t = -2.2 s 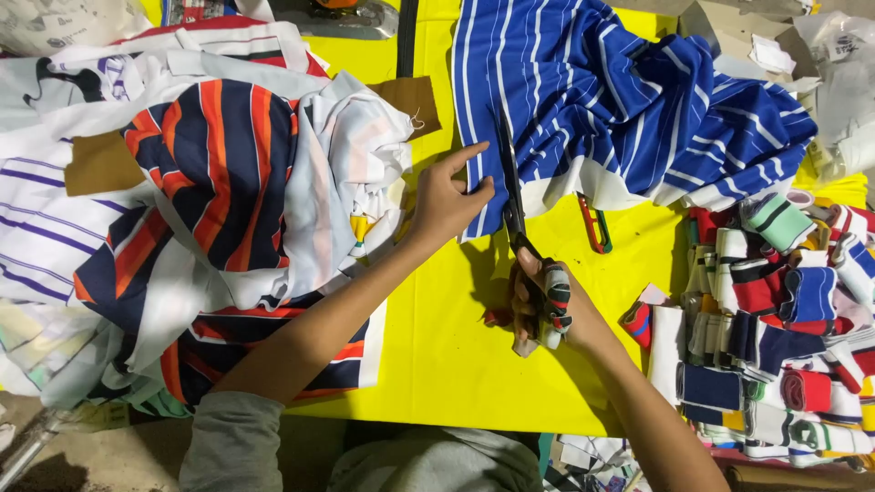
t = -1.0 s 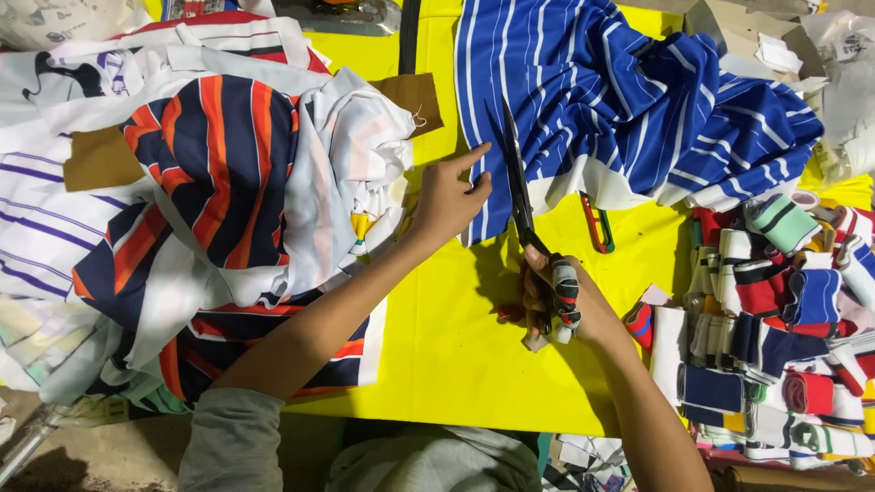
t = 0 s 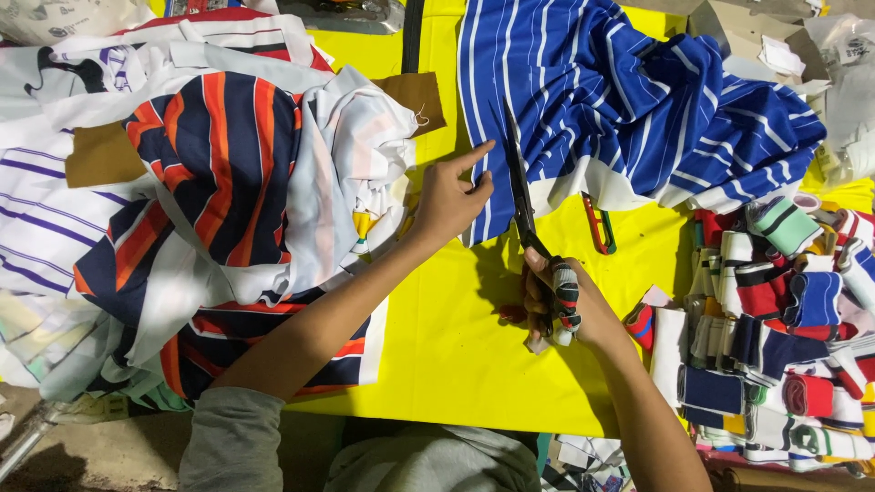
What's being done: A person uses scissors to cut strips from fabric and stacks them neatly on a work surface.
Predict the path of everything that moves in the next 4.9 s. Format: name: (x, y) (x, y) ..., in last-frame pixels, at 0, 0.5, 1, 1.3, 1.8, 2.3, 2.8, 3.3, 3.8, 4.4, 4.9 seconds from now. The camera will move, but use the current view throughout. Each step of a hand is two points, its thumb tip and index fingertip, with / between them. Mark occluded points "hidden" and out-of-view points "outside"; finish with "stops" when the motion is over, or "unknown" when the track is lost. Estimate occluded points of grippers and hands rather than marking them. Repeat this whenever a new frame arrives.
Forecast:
large black scissors with cloth-wrapped handles: (528, 236) (525, 237) (526, 236) (531, 230) (529, 226) (531, 225) (530, 227) (532, 226) (539, 241) (538, 247) (541, 248)
left hand: (486, 177)/(495, 142) (486, 176)/(495, 142) (490, 181)/(501, 141) (492, 191)/(509, 149) (485, 190)/(507, 152) (483, 191)/(505, 155) (482, 191)/(505, 154) (497, 150)/(468, 136) (483, 164)/(480, 133) (483, 196)/(498, 157) (497, 154)/(497, 154)
right hand: (505, 254)/(515, 292) (509, 255)/(519, 302) (528, 246)/(530, 299) (509, 240)/(517, 292) (511, 238)/(521, 284) (511, 244)/(523, 286) (515, 244)/(535, 299) (532, 229)/(535, 280) (532, 246)/(536, 295) (523, 265)/(530, 312) (535, 255)/(539, 310)

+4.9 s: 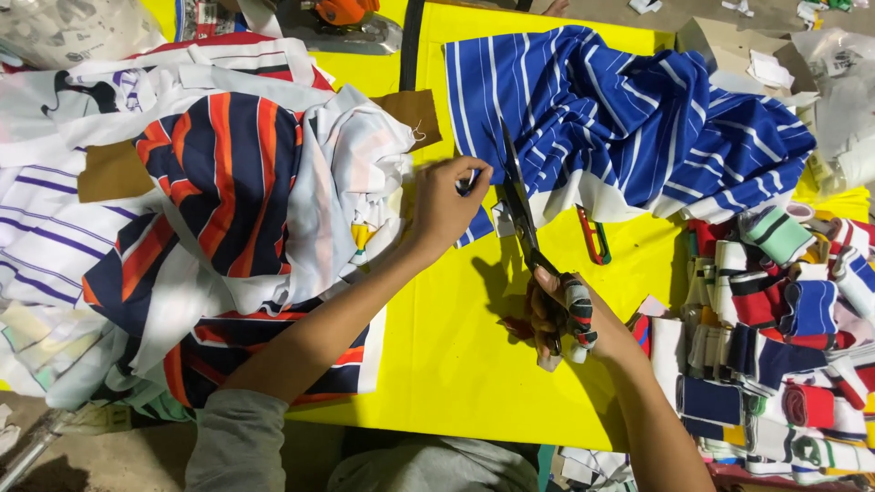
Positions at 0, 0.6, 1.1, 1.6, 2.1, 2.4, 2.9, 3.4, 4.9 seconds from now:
left hand: (489, 167)/(489, 167) (481, 186)/(490, 151) (489, 193)/(488, 149) stops
right hand: (527, 264)/(533, 319) (523, 271)/(537, 320) (510, 275)/(523, 313) (532, 255)/(536, 304) (527, 254)/(534, 304) (527, 257)/(531, 306) (521, 254)/(534, 307) (521, 256)/(530, 305) (529, 248)/(529, 296)

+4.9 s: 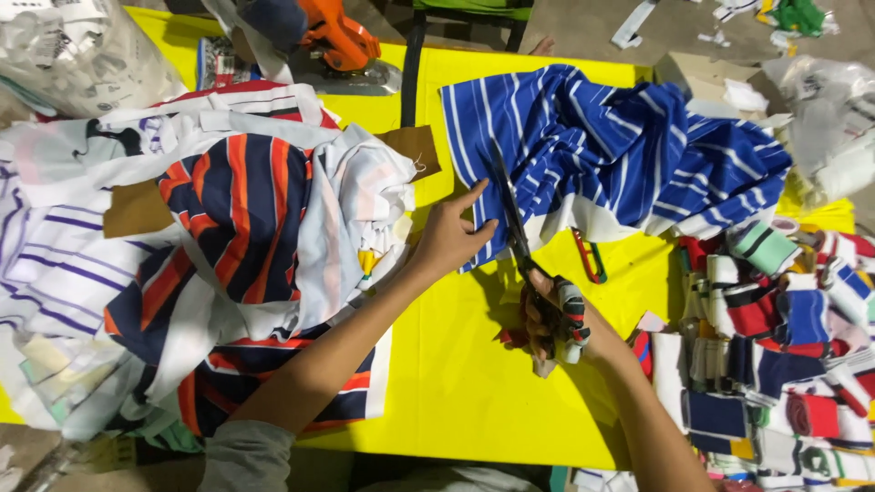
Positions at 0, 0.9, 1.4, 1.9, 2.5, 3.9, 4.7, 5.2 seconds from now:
right hand: (529, 269)/(532, 315) (532, 270)/(536, 315) (530, 275)/(534, 322) (530, 275)/(536, 320) (528, 268)/(534, 317) (531, 261)/(541, 307) (517, 260)/(534, 306) (518, 255)/(533, 299)

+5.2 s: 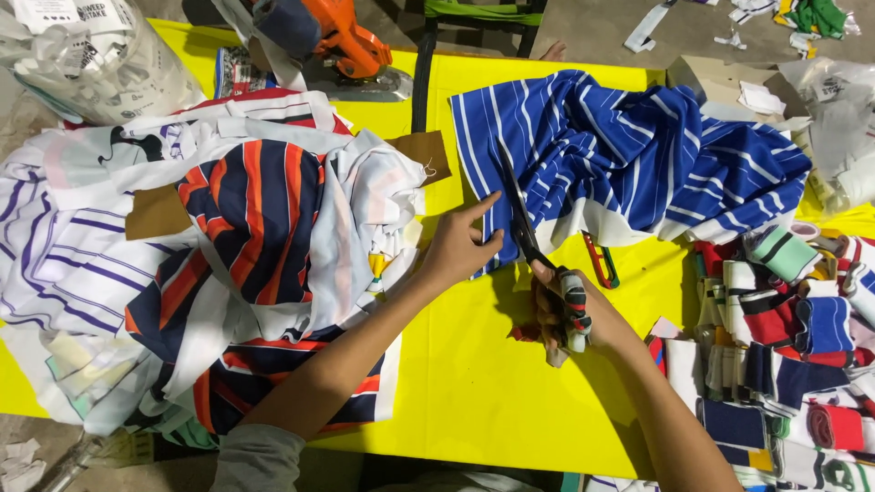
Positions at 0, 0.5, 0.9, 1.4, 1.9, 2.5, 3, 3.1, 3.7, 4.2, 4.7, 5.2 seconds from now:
large black scissors with cloth-wrapped handles: (533, 256) (533, 252) (529, 250) (530, 252) (536, 265) (539, 267) (543, 273) (543, 274) (548, 274) (547, 276) (540, 286) (537, 289)
left hand: (497, 233)/(500, 193) (496, 235)/(500, 196) (495, 233)/(501, 195) (478, 220)/(488, 184) (472, 200)/(457, 168) (496, 228)/(490, 225) (485, 215)/(502, 199) (489, 220)/(507, 204) (488, 207)/(462, 199) (487, 193)/(478, 178) (483, 224)/(478, 174) (468, 214)/(459, 181)
right hand: (523, 263)/(539, 307) (523, 258)/(539, 303) (519, 255)/(536, 303) (526, 257)/(539, 306) (532, 273)/(540, 323) (550, 274)/(552, 327) (551, 280)/(548, 336) (554, 281)/(550, 337) (558, 282)/(562, 338) (564, 279)/(562, 336) (556, 293)/(557, 350) (558, 303)/(563, 358)

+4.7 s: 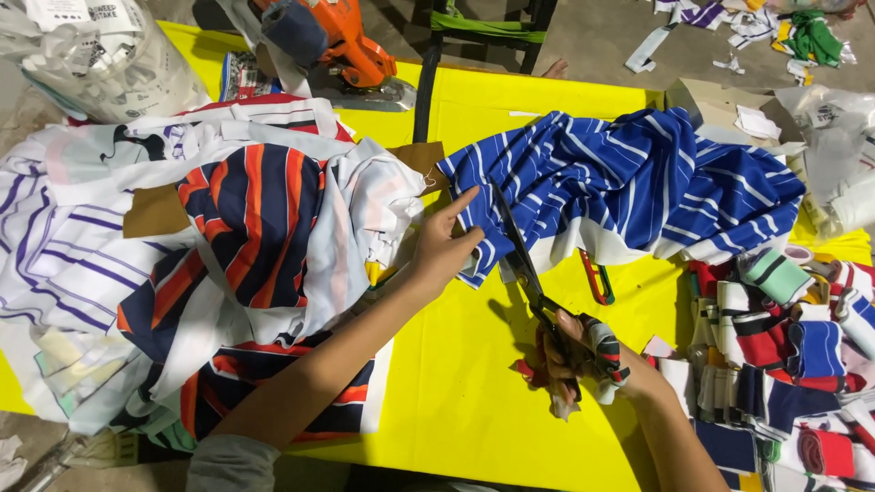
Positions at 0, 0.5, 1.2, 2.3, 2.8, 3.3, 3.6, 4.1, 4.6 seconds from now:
large black scissors with cloth-wrapped handles: (539, 299) (536, 303) (536, 306) (550, 317) (545, 320) (546, 324) (547, 314) stops
left hand: (484, 236)/(480, 186) (469, 226)/(462, 192) (464, 237)/(466, 195) (413, 162)/(419, 114) (614, 263)/(549, 262) (608, 259)/(595, 234) (495, 246)/(467, 224) (490, 243)/(491, 221) (499, 259)/(483, 216)
right hand: (554, 307)/(554, 365) (556, 317)/(560, 372) (548, 311)/(546, 365) (566, 327)/(582, 386) (554, 337)/(571, 412) (559, 328)/(563, 393) (558, 326)/(561, 389) (559, 322)/(566, 376) (557, 325)/(576, 388)

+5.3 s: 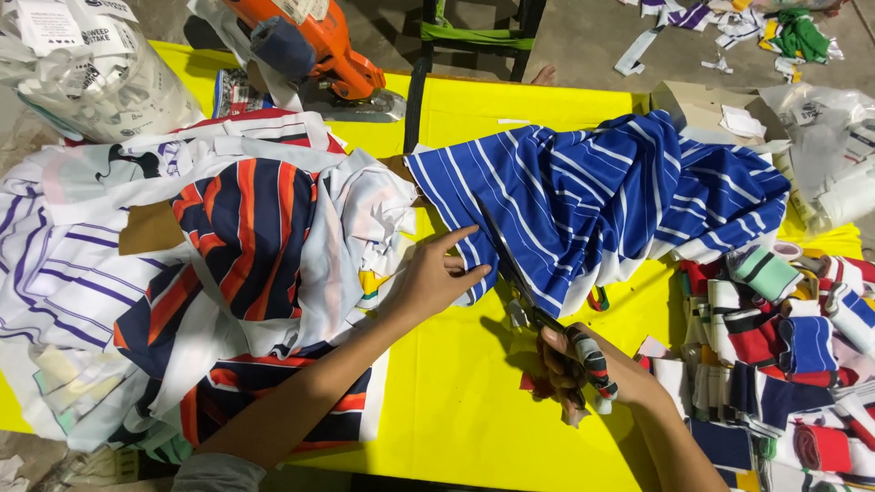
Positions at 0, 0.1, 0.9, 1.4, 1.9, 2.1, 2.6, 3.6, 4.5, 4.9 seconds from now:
large black scissors with cloth-wrapped handles: (535, 313) (536, 313) (535, 312) (533, 312) (534, 315) (535, 315) (536, 314) (528, 304) (520, 293) (516, 290)
left hand: (491, 268)/(477, 229) (491, 269)/(476, 226) (490, 273)/(473, 224) (487, 274)/(460, 215) (484, 274)/(461, 212) (484, 274)/(462, 215) (483, 278)/(461, 219) (483, 279)/(463, 222) stops
right hand: (539, 327)/(562, 379) (539, 326)/(564, 386) (538, 325)/(564, 386) (539, 328)/(565, 385) (538, 331)/(565, 381) (535, 331)/(565, 381) (534, 333)/(564, 387) (532, 320)/(563, 374) (518, 305)/(549, 361) (517, 305)/(548, 355)

